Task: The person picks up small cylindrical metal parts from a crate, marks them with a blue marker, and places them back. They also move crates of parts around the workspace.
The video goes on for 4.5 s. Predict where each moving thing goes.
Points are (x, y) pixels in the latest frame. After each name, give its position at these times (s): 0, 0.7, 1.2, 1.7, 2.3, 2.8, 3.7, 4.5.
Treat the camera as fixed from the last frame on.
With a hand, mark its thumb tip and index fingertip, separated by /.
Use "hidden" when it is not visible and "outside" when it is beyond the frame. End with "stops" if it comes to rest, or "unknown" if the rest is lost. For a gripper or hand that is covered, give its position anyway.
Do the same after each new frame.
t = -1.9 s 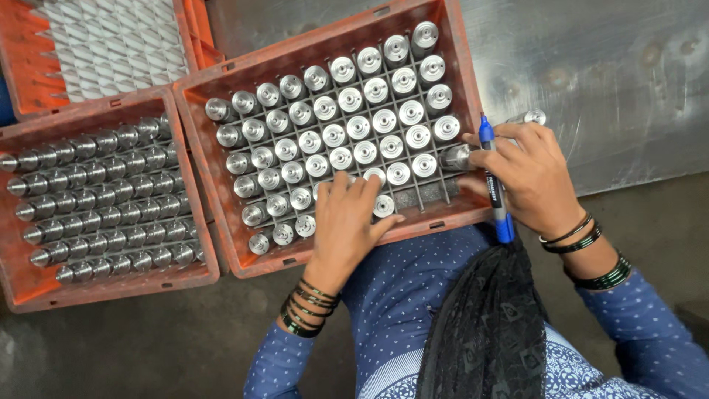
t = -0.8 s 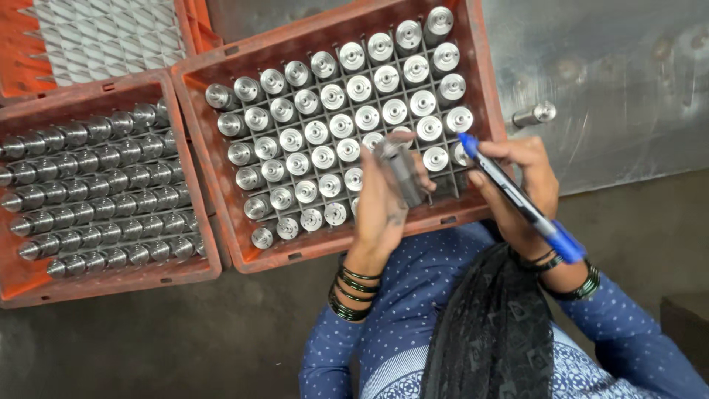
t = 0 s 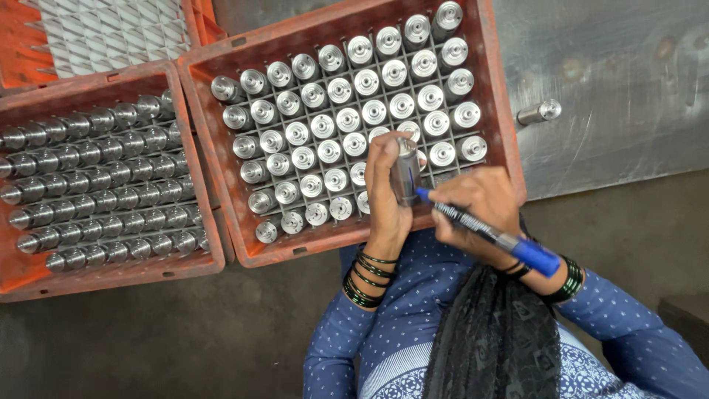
blue permanent marker: (487, 232) (490, 227) (504, 185) (498, 193) (488, 223) (478, 227) (490, 189) (505, 168)
cylindrical metal part: (405, 172) (403, 173) (396, 195) stops
cylindrical metal part: (366, 203) (366, 203) (368, 200) (360, 198) (391, 180) (393, 179) (365, 201) (369, 200)
cylindrical metal part: (341, 208) (341, 208) (341, 208) (341, 208) (341, 208) (341, 208) hidden (309, 205)
left hand: (386, 147)/(402, 142) (374, 143)/(397, 139) (386, 203)/(359, 179) (352, 198)/(333, 173) (369, 148)/(387, 145) (373, 149)/(390, 146) (374, 200)/(360, 183) (296, 203)/(276, 159)
right hand: (433, 199)/(439, 190) (437, 202)/(444, 192) (453, 173)/(461, 157) (452, 174)/(462, 156) (429, 206)/(437, 193) (424, 201)/(428, 191) (437, 185)/(445, 171) (447, 166)/(456, 152)

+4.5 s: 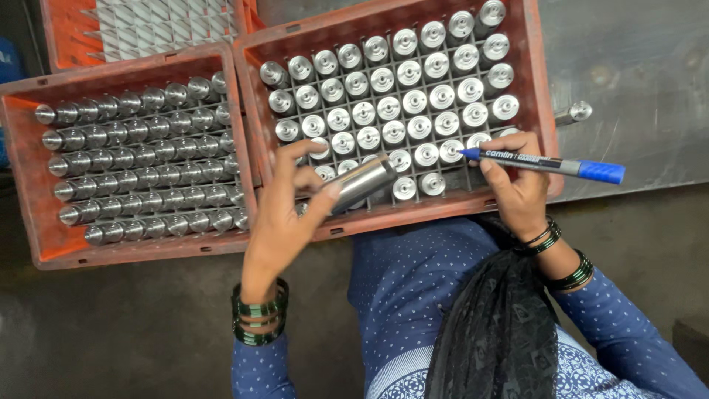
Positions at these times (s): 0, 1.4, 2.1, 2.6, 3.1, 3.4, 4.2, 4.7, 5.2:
blue permanent marker: (541, 163) (429, 228) (483, 189) (465, 197) (473, 202) (409, 228) (415, 235) (456, 191) (380, 205)
cylindrical metal part: (357, 184) (363, 184) (376, 194) stops
cylindrical metal part: hidden hidden (352, 199) (336, 194) (338, 176) (345, 182) (351, 187) (342, 204) (352, 199)
left hand: (344, 182)/(325, 141) (342, 148)/(366, 154) (368, 208)/(351, 181) (340, 205)/(322, 175) (323, 153)/(345, 148) (331, 155)/(338, 156) (330, 152)/(352, 156) (354, 207)/(335, 183) (328, 207)/(329, 187)
right hand: (481, 160)/(491, 147) (384, 208)/(390, 197) (436, 171)/(450, 155) (432, 172)/(447, 154) (418, 190)/(427, 174) (368, 203)/(370, 191) (376, 212)/(376, 201) (405, 182)/(415, 167) (356, 206)/(365, 188)

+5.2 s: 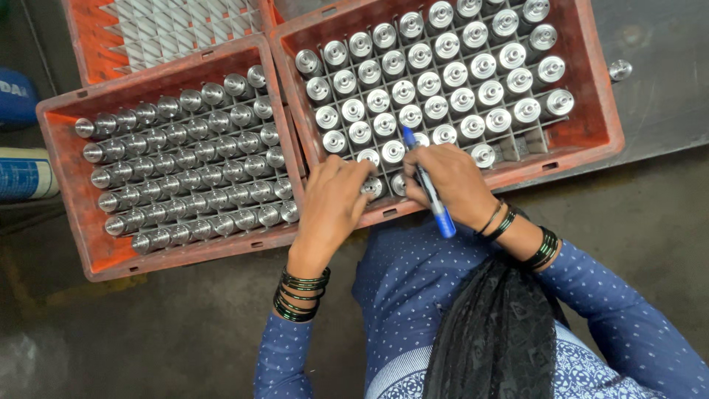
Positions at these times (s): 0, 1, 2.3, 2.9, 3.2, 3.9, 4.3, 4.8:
blue permanent marker: (428, 183) (472, 169) (457, 197) (508, 132) (510, 134) (486, 157) (413, 190) (454, 163)
cylindrical metal part: (372, 187) (371, 153) (381, 167) (379, 152) (378, 161) (383, 187) (383, 188) (378, 182)
cylindrical metal part: (349, 199) (349, 199) (349, 199) (349, 199) (349, 199) (349, 199) (338, 188) (323, 171)
left hand: (373, 192)/(373, 170) (344, 134)/(358, 119) (350, 138)/(373, 138) (349, 133)/(376, 119) (354, 144)/(376, 126) (358, 201)/(343, 177) (364, 203)/(357, 174) (332, 189)/(311, 156)
right hand: (402, 188)/(411, 167) (438, 155)/(452, 127) (414, 184)/(414, 170) (457, 134)/(462, 120) (458, 134)/(463, 121) (443, 146)/(452, 128) (384, 202)/(396, 177) (415, 158)/(431, 144)

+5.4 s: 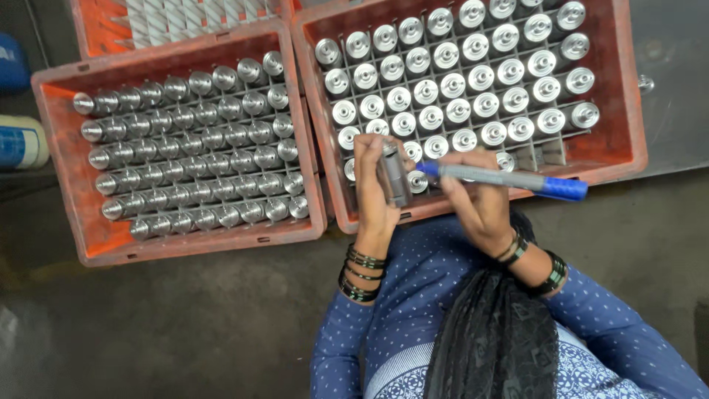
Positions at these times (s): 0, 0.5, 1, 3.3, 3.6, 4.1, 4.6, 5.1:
blue permanent marker: (502, 180) (471, 231) (472, 212) hidden hidden hidden hidden hidden
red crate of metal parts: (183, 144) (183, 144) (183, 144) (183, 144) (183, 144) (183, 144) (215, 162) (162, 165)
cylindrical metal part: (393, 175) (396, 173) (392, 174) (361, 193) (361, 193) hidden hidden hidden
right hand: (442, 179)/(448, 157) (421, 201)/(425, 190) (422, 192)/(425, 179) (668, 116)/(697, 90) unknown

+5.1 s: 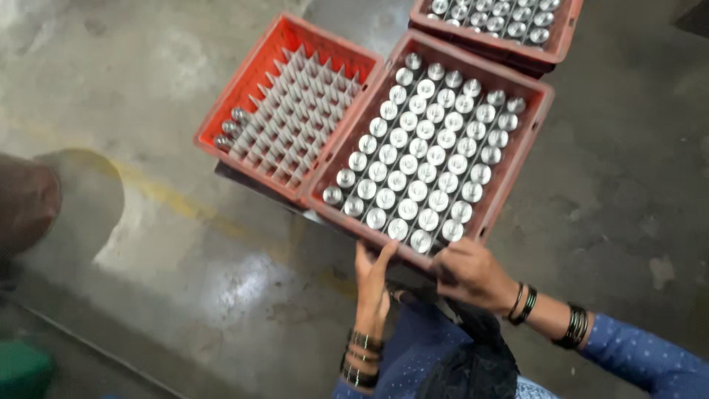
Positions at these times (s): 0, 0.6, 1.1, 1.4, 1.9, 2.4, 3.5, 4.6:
red crate of metal parts: (427, 153) (370, 237) (367, 254) (293, 307) outside outside outside hidden
left hand: (391, 245)/(375, 227) (329, 313)/(312, 294) (301, 301)/(291, 294) (229, 342)/(226, 337) outside outside outside (369, 199)/(364, 187)
right hand: (437, 289)/(437, 272) (434, 161)/(453, 134) (447, 181)/(450, 185) (365, 225)/(373, 224) outside outside (366, 140)/(365, 142) (475, 62)/(475, 44)

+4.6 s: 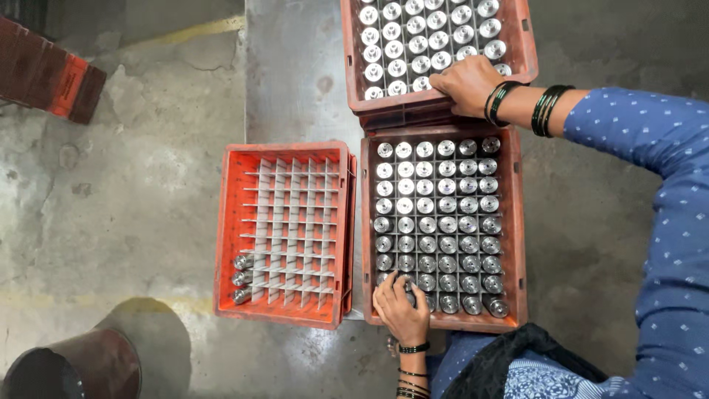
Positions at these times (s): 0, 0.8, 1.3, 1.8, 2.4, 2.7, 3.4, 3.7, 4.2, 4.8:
red crate of metal parts: (438, 39) (439, 119) (448, 203) (442, 229) (445, 200) (443, 222) (431, 289) (435, 285) (443, 304) outside
left hand: (412, 286)/(402, 276) (413, 276)/(399, 272) (448, 311)/(433, 287) (439, 306)/(428, 287) (453, 310)/(440, 295) (444, 319)/(424, 301) (408, 381)/(383, 368) (411, 380)/(392, 378) (383, 378)/(371, 373) outside
right hand: (450, 104)/(442, 89) (471, 237)/(455, 216) (481, 326)/(475, 306) (455, 336)/(457, 303) (520, 328)/(494, 306) (521, 336)/(483, 311) (449, 192)/(462, 159) (434, 186)/(456, 175) (481, 207)/(502, 192) (369, 352)/(377, 329)

